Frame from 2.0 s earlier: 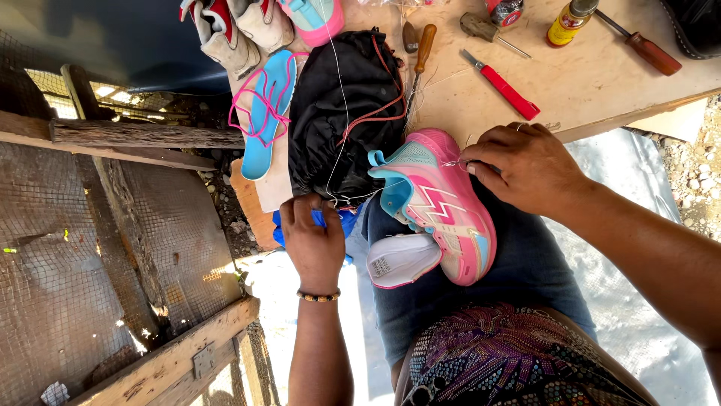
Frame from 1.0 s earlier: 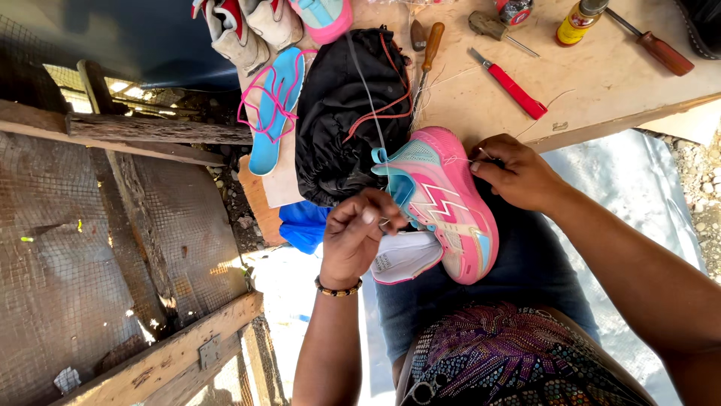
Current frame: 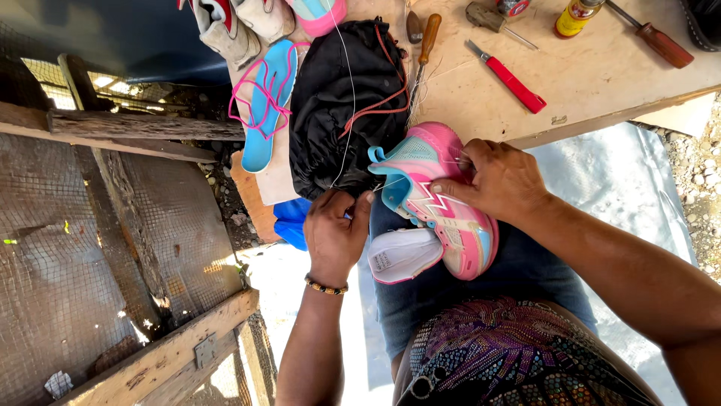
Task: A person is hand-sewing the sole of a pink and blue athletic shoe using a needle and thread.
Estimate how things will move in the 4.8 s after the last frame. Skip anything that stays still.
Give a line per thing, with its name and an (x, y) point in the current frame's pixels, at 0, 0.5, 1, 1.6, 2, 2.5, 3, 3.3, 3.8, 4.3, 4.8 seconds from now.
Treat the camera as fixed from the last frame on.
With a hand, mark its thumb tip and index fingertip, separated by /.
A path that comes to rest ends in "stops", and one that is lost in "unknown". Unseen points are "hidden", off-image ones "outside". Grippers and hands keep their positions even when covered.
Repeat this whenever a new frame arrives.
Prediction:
sewing awl with ribbed red handle: (471, 165) (548, 159) (486, 174) (486, 174) (466, 166) hidden hidden hidden hidden hidden (481, 159)
white sewing thread: (346, 152) (354, 160) (352, 159) (352, 159) (352, 159) (352, 159) (352, 159) (352, 159) (372, 140) (384, 129) (391, 125)
left hand: (369, 194)/(354, 215) (411, 198)/(402, 177) (435, 191)/(423, 190) (431, 192)/(417, 194) (436, 194)/(418, 199) (432, 194)/(423, 196) (429, 194)/(423, 196) (440, 192)/(416, 192) (371, 201)/(383, 193) (414, 181)/(418, 176) (425, 175)/(431, 173)
right hand: (439, 184)/(468, 164) (531, 158)/(518, 135) (471, 177)/(453, 160) (467, 176)/(450, 162) (468, 173)/(471, 172) (460, 172)/(462, 167) (450, 174)/(441, 159) (453, 170)/(451, 158) (463, 172)/(467, 159) (457, 169)/(462, 153) (460, 167)/(491, 153)

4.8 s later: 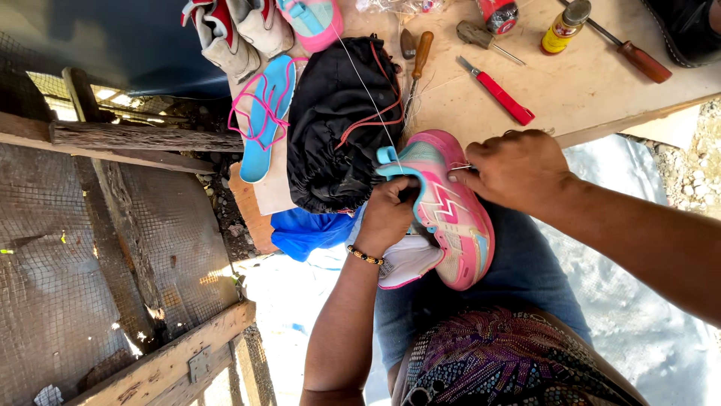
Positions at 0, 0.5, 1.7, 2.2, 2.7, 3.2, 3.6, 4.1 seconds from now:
sewing awl with ribbed red handle: (475, 168) (528, 161) (478, 169) (511, 173) (550, 172) (515, 190) (477, 176) (467, 176)
white sewing thread: (389, 135) (383, 140) (333, 170) (335, 169) (334, 162) (371, 140) (377, 137) (351, 156)
left hand: (422, 184)/(428, 182) (418, 191)/(419, 203) (371, 206)/(362, 191) (413, 199)/(410, 187) (406, 200)/(381, 225) (413, 200)/(405, 184) (420, 199)/(410, 189) (360, 190)/(342, 214)
right hand: (455, 176)/(485, 162) (519, 146)/(521, 147) (472, 169)/(462, 159) (509, 178)/(491, 174) (544, 168)/(520, 130) (500, 168)/(474, 153) (438, 192)/(473, 165) (436, 190)/(464, 173)

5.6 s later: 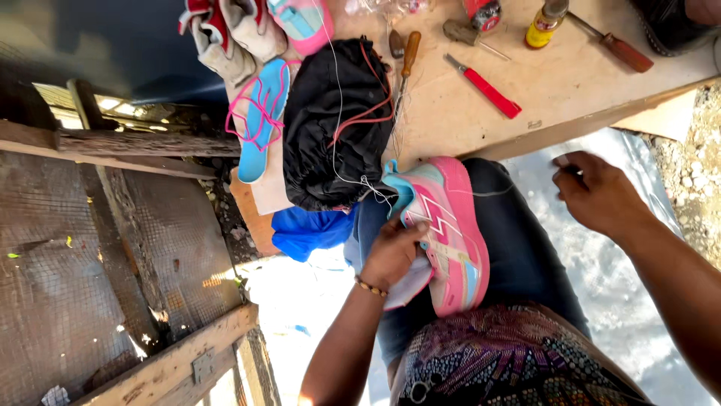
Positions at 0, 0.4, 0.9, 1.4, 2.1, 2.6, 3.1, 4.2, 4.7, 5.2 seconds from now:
sewing awl with ribbed red handle: (572, 171) (485, 203) (484, 204) (476, 200) hidden hidden hidden hidden hidden hidden
white sewing thread: (336, 167) (335, 169) (335, 169) (335, 169) (335, 169) (335, 169) (335, 172) (350, 145) stops
left hand: (426, 228)/(416, 199) (430, 219)/(429, 206) (432, 218)/(431, 203) (436, 217)/(433, 205) (453, 222)/(436, 209) (444, 223)/(437, 206) (404, 199)/(412, 222) (423, 196)/(428, 194) (373, 207)/(383, 204) (416, 211)/(422, 200)
right hand: (560, 173)/(552, 168) (473, 205)/(458, 189) (473, 205)/(456, 190) (471, 199)/(459, 197) (459, 200)/(464, 199) (451, 205)/(445, 190) (460, 200)/(464, 191) stops

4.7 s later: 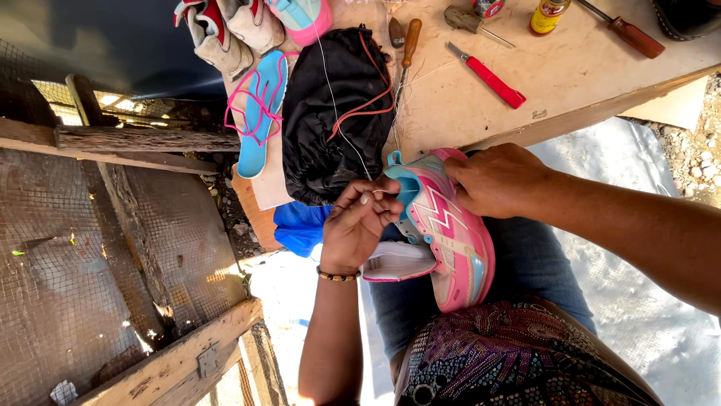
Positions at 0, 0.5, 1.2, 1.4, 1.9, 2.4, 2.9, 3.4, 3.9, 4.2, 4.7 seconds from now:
sewing awl with ribbed red handle: hidden hidden hidden (485, 174) (490, 181) (480, 192) (514, 191) (561, 190) (484, 180) (513, 214) (475, 192)
white sewing thread: (346, 140) (346, 140) (346, 140) (347, 140) (349, 139) (354, 152) (358, 153) (357, 146) (359, 140) (359, 139) (362, 147)
left hand: (370, 196)/(380, 193) (415, 202)/(421, 190) (429, 212)/(429, 214) (433, 206)/(434, 208) (429, 205)/(430, 208) (351, 189)/(347, 201) (397, 192)/(394, 184) (413, 195)/(398, 220) (399, 206)/(403, 195) (404, 209)/(413, 205) (381, 184)/(356, 201)
right hand: (458, 189)/(460, 180) (460, 192)/(461, 179) (464, 190)/(465, 171) (464, 192)/(497, 165) (478, 182)/(475, 185) (449, 213)/(467, 184) (476, 182)/(470, 175) (567, 176)/(542, 156) (466, 181)/(467, 171) (505, 172)/(493, 197) (444, 207)/(475, 193)

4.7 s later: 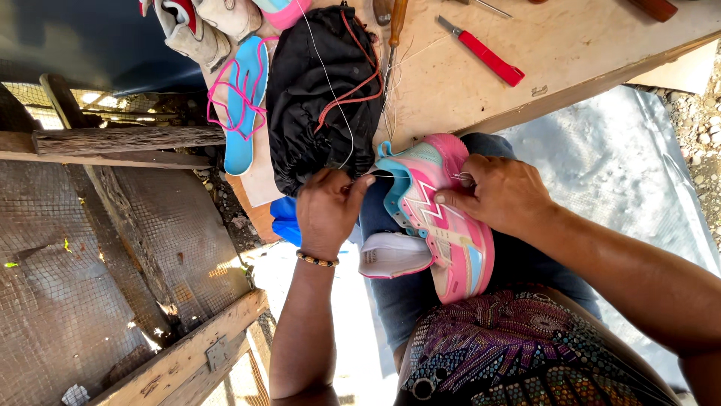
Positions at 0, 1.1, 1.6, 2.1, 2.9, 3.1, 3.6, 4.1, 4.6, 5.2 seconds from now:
sewing awl with ribbed red handle: (471, 179) (493, 185) (471, 177) (470, 178) (468, 180) hidden hidden hidden hidden hidden
white sewing thread: (350, 138) (352, 117) (352, 117) (352, 117) (353, 116) (356, 120) (352, 106) (355, 110) (291, 207) (245, 176)
left hand: (371, 177)/(347, 196) (430, 209)/(429, 191) (437, 211)/(437, 194) (438, 214)/(435, 194) (397, 181)/(407, 205) (379, 216)/(381, 213) (408, 188)/(420, 179) (416, 201)/(420, 196) (342, 238)/(326, 245) (124, 157)/(138, 113)
right hand: (439, 197)/(471, 180) (475, 191)/(456, 175) (471, 187)/(470, 189) (460, 195)/(462, 187) (463, 186)/(461, 173) (460, 183)/(463, 173) (456, 183)/(461, 169) (464, 180)/(470, 169) (461, 182)/(471, 170) (460, 176)/(469, 166)

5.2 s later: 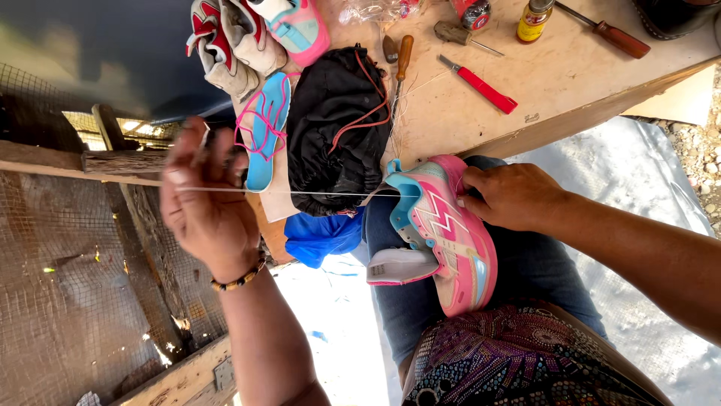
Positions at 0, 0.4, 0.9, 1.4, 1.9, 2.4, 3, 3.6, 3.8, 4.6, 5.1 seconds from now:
white sewing thread: (270, 192) (249, 279) (253, 299) (329, 197) (369, 214) (369, 214) (369, 214) (302, 192) (359, 145) (322, 189) (297, 183)
spool of white thread: (268, 6) (268, 6) (256, 19) (276, 67) (276, 67) (265, 77) (310, 128) (343, 96) (363, 67) (355, 127) (367, 153)
left hand: (176, 172)/(189, 138) (187, 284)/(133, 237) (109, 369)/(33, 329) (265, 231)/(269, 219) (289, 96)/(266, 85) (271, 92)/(253, 90) (294, 107)/(277, 66) (356, 149)/(366, 147) (335, 164)/(340, 164) (343, 158)/(308, 108) (352, 144)/(342, 119)
right hand: (464, 198)/(472, 189) (462, 202)/(475, 189) (461, 202)/(475, 187) (461, 194)/(471, 185) (464, 202)/(476, 188) (464, 199)/(475, 188) (315, 142)/(302, 87) (330, 71)/(336, 48) (358, 50)/(360, 15) (334, 107)/(332, 61) (344, 130)/(341, 94)

